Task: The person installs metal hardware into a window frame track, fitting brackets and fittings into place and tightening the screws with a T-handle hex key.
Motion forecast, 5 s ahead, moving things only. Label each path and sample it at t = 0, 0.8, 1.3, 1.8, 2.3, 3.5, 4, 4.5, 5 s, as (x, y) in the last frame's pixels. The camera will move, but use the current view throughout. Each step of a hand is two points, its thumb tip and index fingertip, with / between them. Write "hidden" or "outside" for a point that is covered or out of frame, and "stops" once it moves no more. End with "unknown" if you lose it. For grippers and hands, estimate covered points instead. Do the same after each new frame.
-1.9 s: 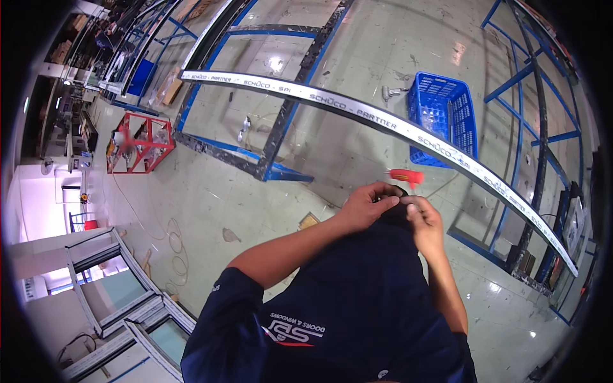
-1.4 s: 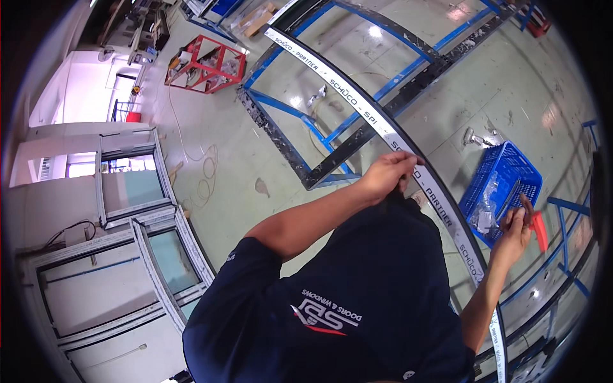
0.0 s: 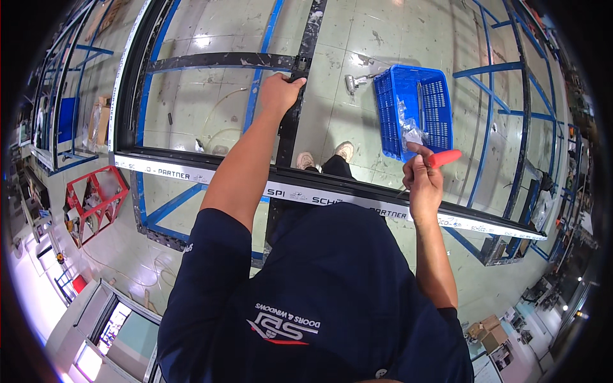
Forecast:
red T-handle hex key: (436, 161) (421, 147) (356, 120) (349, 125) (289, 132) (276, 137) (274, 142) (275, 160) (276, 168)
long black metal bracket: (295, 91) (304, 98) (297, 153) (291, 154) (255, 156) (252, 164) (253, 165) (247, 175) (246, 180)
left hand: (305, 81)/(287, 84) (315, 88)/(302, 87) (307, 154)/(298, 143) (303, 158)/(296, 148) (252, 154)/(254, 146) (246, 161)/(247, 155) (241, 165)/(244, 160) (246, 175)/(242, 169) (241, 180)/(246, 166)
right hand: (418, 154)/(408, 145) (406, 144)/(395, 137) (342, 130)/(338, 138) (332, 134)/(332, 145) (282, 156)/(284, 154) (277, 162)/(277, 160) (275, 171)/(278, 164) (274, 180)/(282, 173) (278, 188)/(286, 179)

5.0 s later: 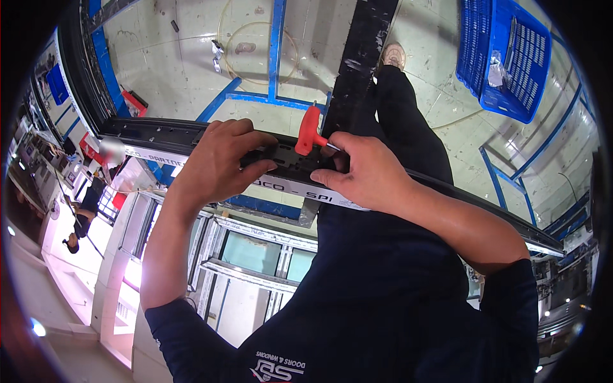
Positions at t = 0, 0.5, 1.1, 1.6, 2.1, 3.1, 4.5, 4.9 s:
red T-handle hex key: (318, 139) (323, 143) (335, 136) (327, 141) (323, 143) (315, 133) (294, 123) (362, 132)
long black metal bracket: (272, 154) (274, 156) (278, 151) (282, 154) (290, 156) (263, 143) (251, 141) (145, 152)
left hand: (264, 166)/(270, 142) (272, 170)/(276, 151) (275, 171)/(282, 152) (279, 175)/(284, 156) (289, 179)/(296, 160) (246, 146)/(245, 138) (227, 141)/(228, 133) (140, 166)/(120, 143)
right hand: (321, 178)/(333, 158) (322, 180)/(342, 167) (337, 163)/(340, 155) (342, 159)/(338, 155) (346, 157)/(332, 149) (333, 154)/(327, 141) (313, 146)/(311, 134) (377, 161)/(377, 144)

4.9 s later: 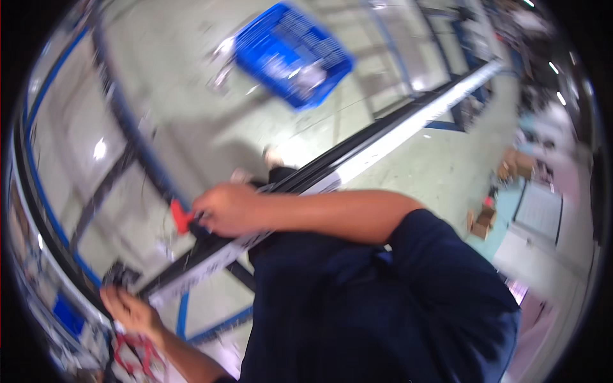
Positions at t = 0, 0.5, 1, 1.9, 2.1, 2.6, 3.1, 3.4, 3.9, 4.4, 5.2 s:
red T-handle hex key: (186, 217) (415, 181) (469, 190) (469, 199) (497, 165) (492, 118) (482, 76) (475, 41) (479, 74) (473, 57) (474, 62)
long black metal bracket: (122, 279) (379, 173) (463, 168) (507, 123) (507, 115) (509, 96) (514, 87) (517, 81) (518, 81) (519, 86) (509, 82)
left hand: (121, 283)/(111, 277) (387, 141)/(379, 153) (469, 157)/(467, 163) (509, 115)/(508, 118) (509, 107)/(508, 110) (509, 92)/(507, 95) (511, 83)/(510, 88) (515, 76)/(514, 83) (516, 77)/(516, 84) (517, 81)/(516, 87) (506, 77)/(506, 79)
right hand: (207, 222)/(203, 215) (413, 193)/(411, 186) (467, 191)/(464, 190) (466, 191)/(465, 194) (495, 165)/(494, 167) (491, 137)/(490, 139) (484, 80)/(484, 82) (477, 44)/(476, 45) (481, 76)/(482, 76) (475, 60)/(475, 62) (475, 65)/(475, 66)

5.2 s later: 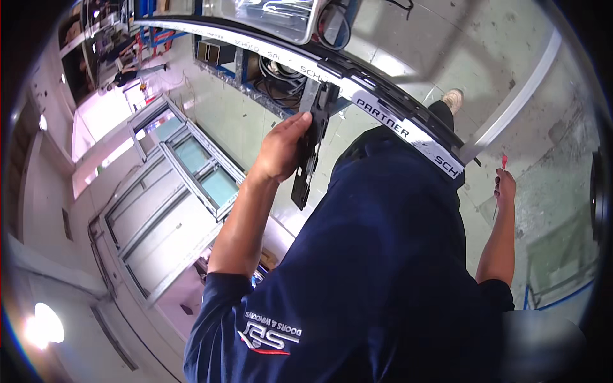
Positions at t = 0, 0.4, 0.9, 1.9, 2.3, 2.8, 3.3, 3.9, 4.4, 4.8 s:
red T-handle hex key: (504, 165) (505, 156) (499, 161) (489, 145) (499, 167) (509, 199) (515, 223) (343, 124) (338, 135) (324, 153)
long black metal bracket: (312, 144) (289, 141) (296, 143) (340, 163) (334, 163) (308, 117) (282, 100) (274, 104) (276, 140) (266, 169)
left hand: (304, 114)/(316, 125) (293, 114)/(296, 125) (302, 114)/(304, 131) (345, 171)/(336, 169) (338, 171)/(327, 164) (302, 122)/(315, 112) (290, 108)/(296, 109) (282, 136)/(289, 130) (285, 152)/(290, 157) (289, 182)/(292, 189)
right hand: (496, 167)/(495, 168) (500, 160)/(498, 162) (492, 165)/(492, 169) (485, 151)/(483, 155) (489, 160)/(487, 164) (501, 201)/(499, 203) (496, 207)/(502, 202) (328, 157)/(329, 148) (329, 167)/(336, 163) (329, 190)/(338, 184)

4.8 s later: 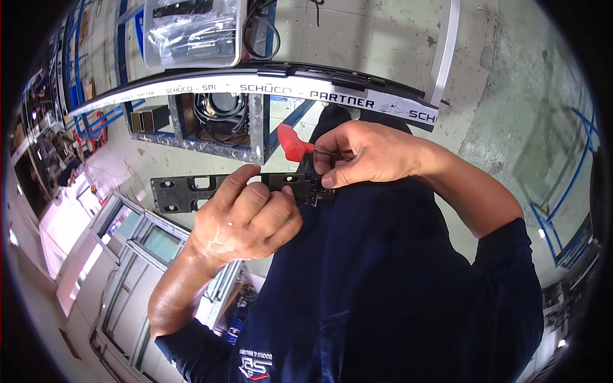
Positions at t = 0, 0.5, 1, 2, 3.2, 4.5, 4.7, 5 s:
red T-handle hex key: (302, 147) (255, 200) (208, 223) (120, 165) (88, 93) (82, 105) stops
long black metal bracket: (243, 191) (225, 241) (209, 263) (177, 211) (77, 130) (78, 110) stops
left hand: (275, 197)/(282, 202) (252, 243)/(255, 247) (217, 260)/(214, 262) (172, 206)/(174, 206) (77, 127)/(78, 126) (78, 114)/(80, 108) stops
right hand: (324, 185)/(330, 177) (284, 230)/(277, 220) (216, 235)/(219, 230) (123, 170)/(127, 168) (88, 99)/(90, 97) (79, 109)/(81, 107) stops

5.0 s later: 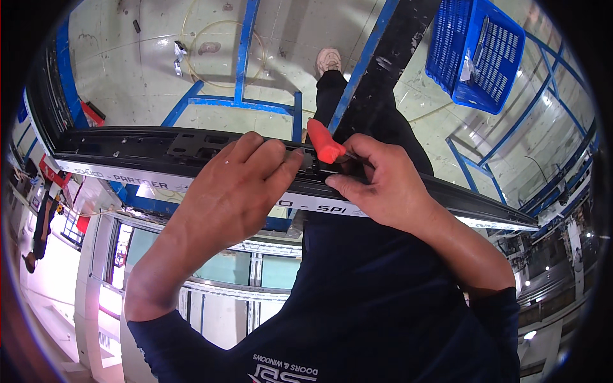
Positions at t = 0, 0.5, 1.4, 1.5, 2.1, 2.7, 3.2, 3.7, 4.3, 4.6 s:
red T-handle hex key: (331, 149) (331, 161) (334, 156) (337, 145) (323, 158) (327, 161) (314, 148) (312, 128) (419, 138) (466, 193)
long black metal bracket: (251, 153) (253, 158) (258, 164) (259, 163) (256, 164) (254, 161) (248, 159) (239, 157) (320, 173) hidden
small metal screws: hidden hidden hidden hidden hidden hidden hidden (164, 103) (250, 98) (393, 160)
left hand: (261, 183)/(299, 151) (260, 184)/(296, 163) (282, 201)/(303, 165) (284, 206)/(306, 163) (280, 206)/(300, 165) (230, 199)/(235, 146) (246, 184)/(232, 141) (141, 82)/(181, 70) (258, 103)/(259, 58) (421, 151)/(426, 117)
right hand: (334, 182)/(348, 164) (337, 188)/(346, 167) (341, 177)/(342, 169) (342, 171)/(344, 164) (333, 178)/(339, 168) (340, 179)/(339, 169) (328, 169)/(330, 157) (326, 149)/(326, 138) (419, 164)/(416, 148) (459, 209)/(461, 196)

